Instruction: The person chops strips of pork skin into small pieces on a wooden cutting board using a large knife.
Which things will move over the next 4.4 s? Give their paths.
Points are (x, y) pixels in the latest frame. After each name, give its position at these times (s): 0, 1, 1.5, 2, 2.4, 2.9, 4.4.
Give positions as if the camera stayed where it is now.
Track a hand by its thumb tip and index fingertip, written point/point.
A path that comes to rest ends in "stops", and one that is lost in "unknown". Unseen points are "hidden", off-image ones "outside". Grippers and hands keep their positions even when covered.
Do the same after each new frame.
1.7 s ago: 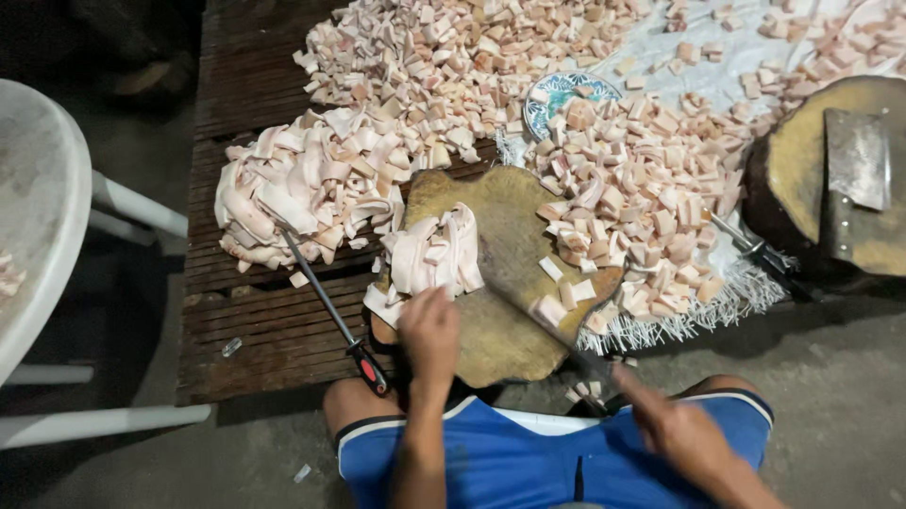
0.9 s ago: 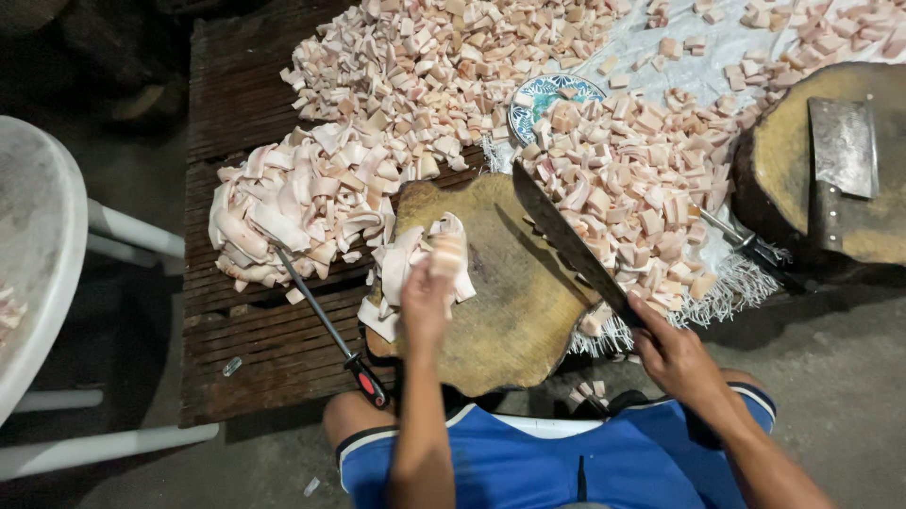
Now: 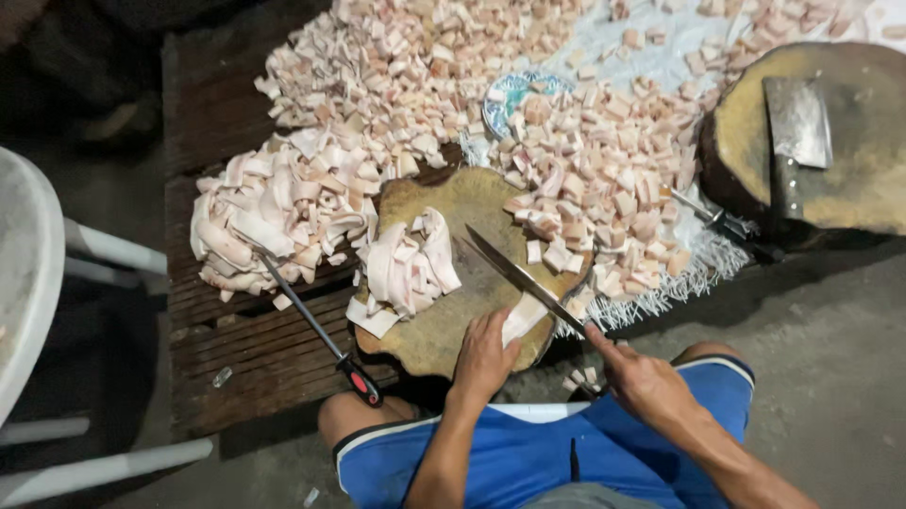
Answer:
large machete-style knife: (535, 290) (522, 301) (593, 208) (560, 238) (527, 270) (518, 290) (578, 222)
left hand: (516, 336)/(505, 303) (515, 341)/(499, 313) (513, 346)/(493, 315) (511, 340)/(497, 320) (513, 338)/(497, 318) (508, 345)/(495, 334) (462, 261)/(448, 254)
right hand: (614, 372)/(587, 315) (611, 383)/(585, 331) (641, 370)/(646, 323) (636, 367)/(635, 318) (618, 375)/(595, 318) (610, 392)/(586, 331) (628, 294)/(622, 254)

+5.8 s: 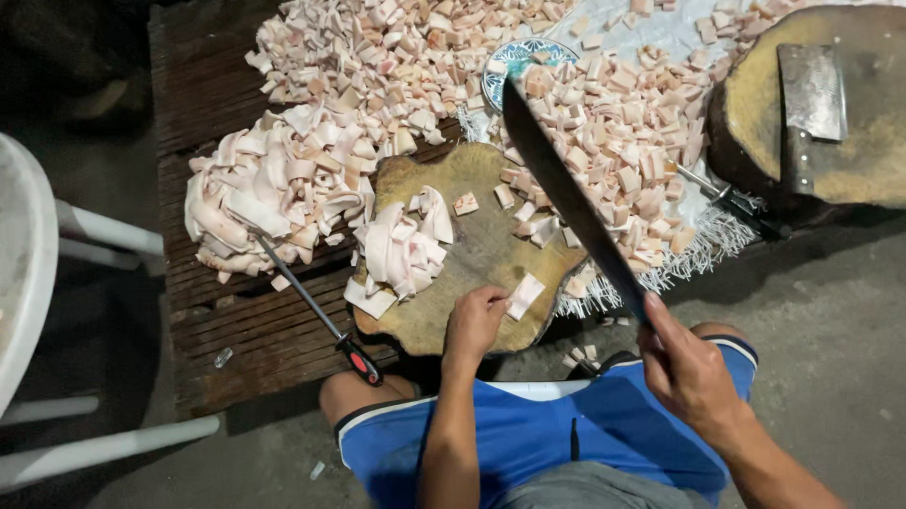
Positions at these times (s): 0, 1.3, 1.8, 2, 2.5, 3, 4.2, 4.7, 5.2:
large machete-style knife: (580, 212) (538, 293) (567, 165) (583, 122) (587, 193) (576, 251) (597, 190) (570, 213) (547, 234)
pork skin strip: (524, 296) (532, 273) hidden hidden hidden hidden hidden hidden hidden
pork skin strip: hidden hidden hidden hidden (435, 220) (504, 235) (529, 294) stops
heap of chopped pork skin pieces: (616, 153) (616, 153) (603, 128) (602, 127) (612, 143) stops
left hand: (509, 302)/(504, 298) (450, 300)/(440, 286) (534, 192)/(525, 176) (558, 170)/(552, 145) (450, 237)/(440, 232) (499, 265)/(502, 246) (510, 332)/(511, 313) (501, 326)/(511, 313) (499, 324)/(508, 312)
right hand: (649, 350)/(651, 302) (649, 373)/(609, 324) (631, 225)/(609, 188) (632, 186)/(620, 150) (612, 259)/(617, 223) (605, 326)/(609, 288) (652, 340)/(659, 290) (645, 347)/(645, 298) (639, 359)/(630, 311)

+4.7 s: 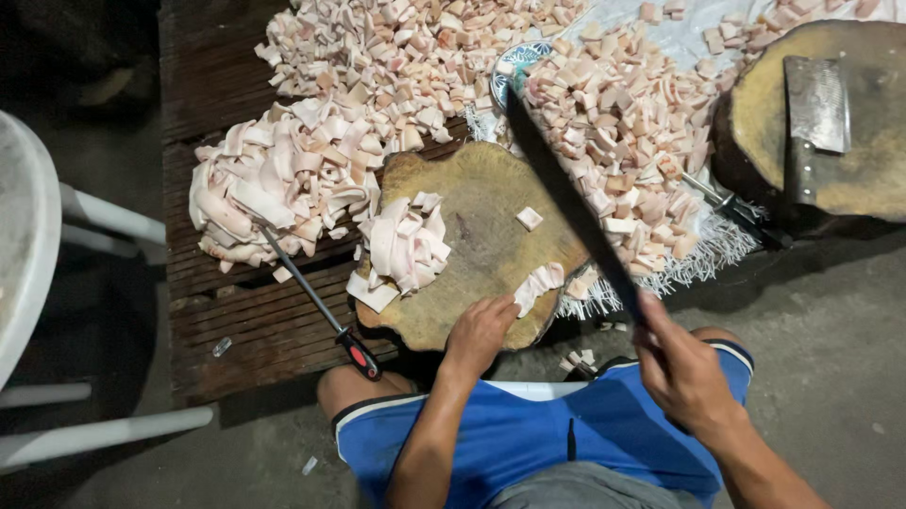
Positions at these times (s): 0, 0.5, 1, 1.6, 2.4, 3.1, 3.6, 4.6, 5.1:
large machete-style knife: (578, 212) (554, 233) (539, 271) (588, 204) (563, 260) (561, 228) (545, 250) (561, 258) (566, 243)
pork skin strip: (534, 288) (530, 289) (516, 306) hidden hidden hidden hidden hidden hidden
pork skin strip: hidden hidden hidden (385, 247) (530, 285) (528, 288) (525, 295) hidden hidden
left hand: (505, 323)/(515, 311) (502, 321)/(512, 310) (503, 323)/(506, 318) (402, 260)/(361, 242) (525, 316)/(512, 285) (525, 309)/(514, 293) (527, 309)/(514, 292) (425, 273)/(390, 258) (398, 257)/(381, 239)
right hand: (649, 348)/(651, 299) (642, 359)/(636, 311) (626, 373)/(609, 317) (640, 292)/(635, 243) (618, 348)/(612, 299) (639, 348)/(633, 295) (629, 359)/(618, 303) (636, 344)/(616, 294) (624, 318)/(616, 273)

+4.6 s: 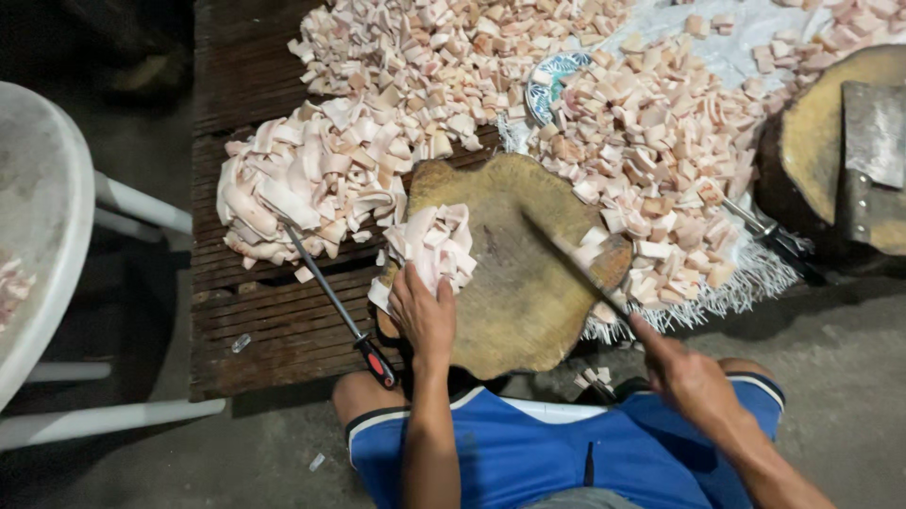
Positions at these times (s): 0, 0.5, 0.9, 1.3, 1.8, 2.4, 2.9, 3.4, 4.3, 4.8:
large machete-style knife: (583, 274) (590, 259) (631, 255) (607, 269) (568, 276) (561, 284) (546, 293) (559, 290) (561, 272) (540, 318)
long pork skin strip: hidden (417, 240) (524, 241) (551, 304) (547, 310) (544, 310) (534, 311) (536, 317) (534, 314) (545, 308)
left hand: (444, 282)/(409, 264) (418, 264)/(401, 245) (486, 260)/(496, 245) (526, 329)/(528, 323) (513, 347)/(512, 324) (510, 337)/(512, 322) (509, 334)/(508, 320) (511, 335)/(510, 323) (519, 332)/(515, 322) (515, 337)/(505, 330)
right hand: (657, 369)/(639, 316) (646, 340)/(640, 294) (668, 348)/(677, 305) (658, 366)/(658, 318) (650, 375)/(627, 323) (646, 389)/(622, 326) (636, 393)/(608, 338) (633, 398)/(621, 347) (637, 375)/(624, 320) (630, 414)/(603, 351)

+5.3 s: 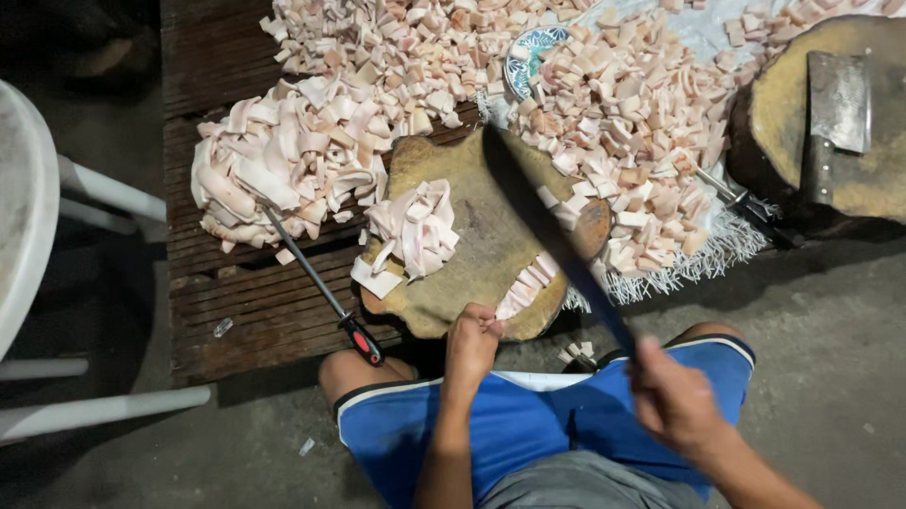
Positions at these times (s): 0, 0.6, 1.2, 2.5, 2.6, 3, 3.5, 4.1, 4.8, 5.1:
large machete-style knife: (561, 246) (537, 311) (646, 158) (612, 230) (629, 188) (568, 242) (548, 261) (545, 255) (551, 278) (549, 282)
pork skin strip: hidden hidden hidden (542, 282) (539, 281) (536, 284) (537, 286) (528, 296) (519, 305) (551, 270)
left hand: (500, 320)/(490, 316) (479, 314)/(472, 316) (441, 261)/(412, 242) (526, 314)/(512, 276) (523, 314)/(508, 277) (521, 312)/(506, 277) (521, 309)/(518, 299) (504, 316)/(513, 304) (487, 305)/(486, 297) (450, 288)/(449, 280)
right hand: (632, 379)/(616, 342) (632, 407)/(609, 352) (680, 241)/(683, 200) (654, 334)/(663, 284) (676, 333)/(688, 283) (638, 340)/(623, 285) (626, 355)/(604, 294) (629, 355)/(611, 296) (637, 376)/(624, 323) (653, 364)/(617, 314)

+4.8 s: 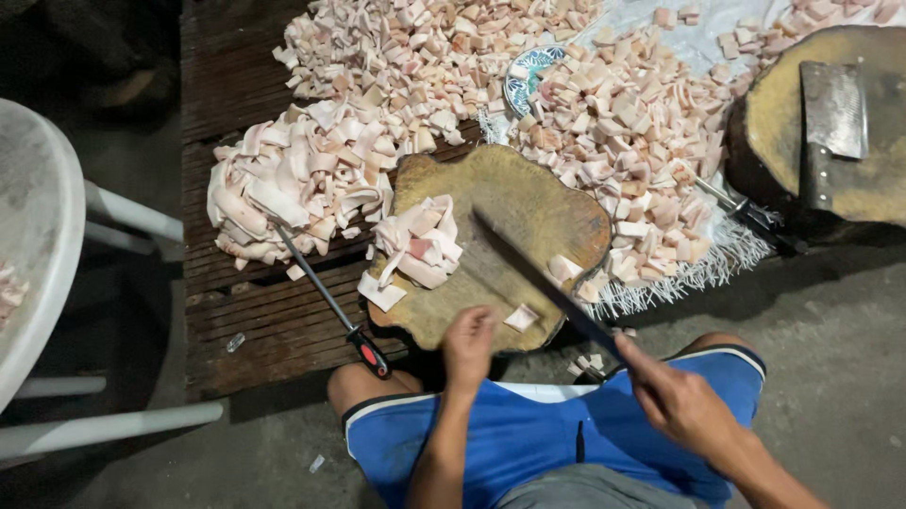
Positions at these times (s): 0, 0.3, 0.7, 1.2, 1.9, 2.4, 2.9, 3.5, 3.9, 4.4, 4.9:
large machete-style knife: (551, 291) (550, 295) (642, 170) (562, 248) (589, 257) (543, 288) (573, 252) (529, 300) (539, 315) (576, 231) (603, 234)
pork skin strip: (521, 318) (553, 283) hidden hidden hidden hidden hidden hidden hidden hidden hidden
pork skin strip: hidden hidden hidden (461, 217) (547, 293) (543, 302) (534, 306) (532, 307) (528, 313) hidden hidden
pork skin strip: hidden hidden hidden hidden hidden hidden hidden hidden hidden (415, 229) (537, 247)
left hand: (489, 319)/(488, 311) (453, 302)/(452, 295) (557, 214)/(549, 187) (469, 236)/(457, 229) (536, 295)/(541, 286) (529, 304)/(527, 308) (513, 314)/(512, 312) (521, 320)/(513, 316) (474, 309)/(466, 309) (437, 233)/(424, 227) (530, 264)/(532, 247)
right hand: (639, 388)/(624, 335) (657, 376)/(619, 326) (674, 248)/(675, 207) (602, 322)/(603, 285) (642, 354)/(641, 304) (632, 383)/(604, 328) (636, 372)/(634, 325) (621, 394)/(592, 338) (636, 413)/(615, 357) (639, 314)/(628, 266) (645, 330)/(652, 285)

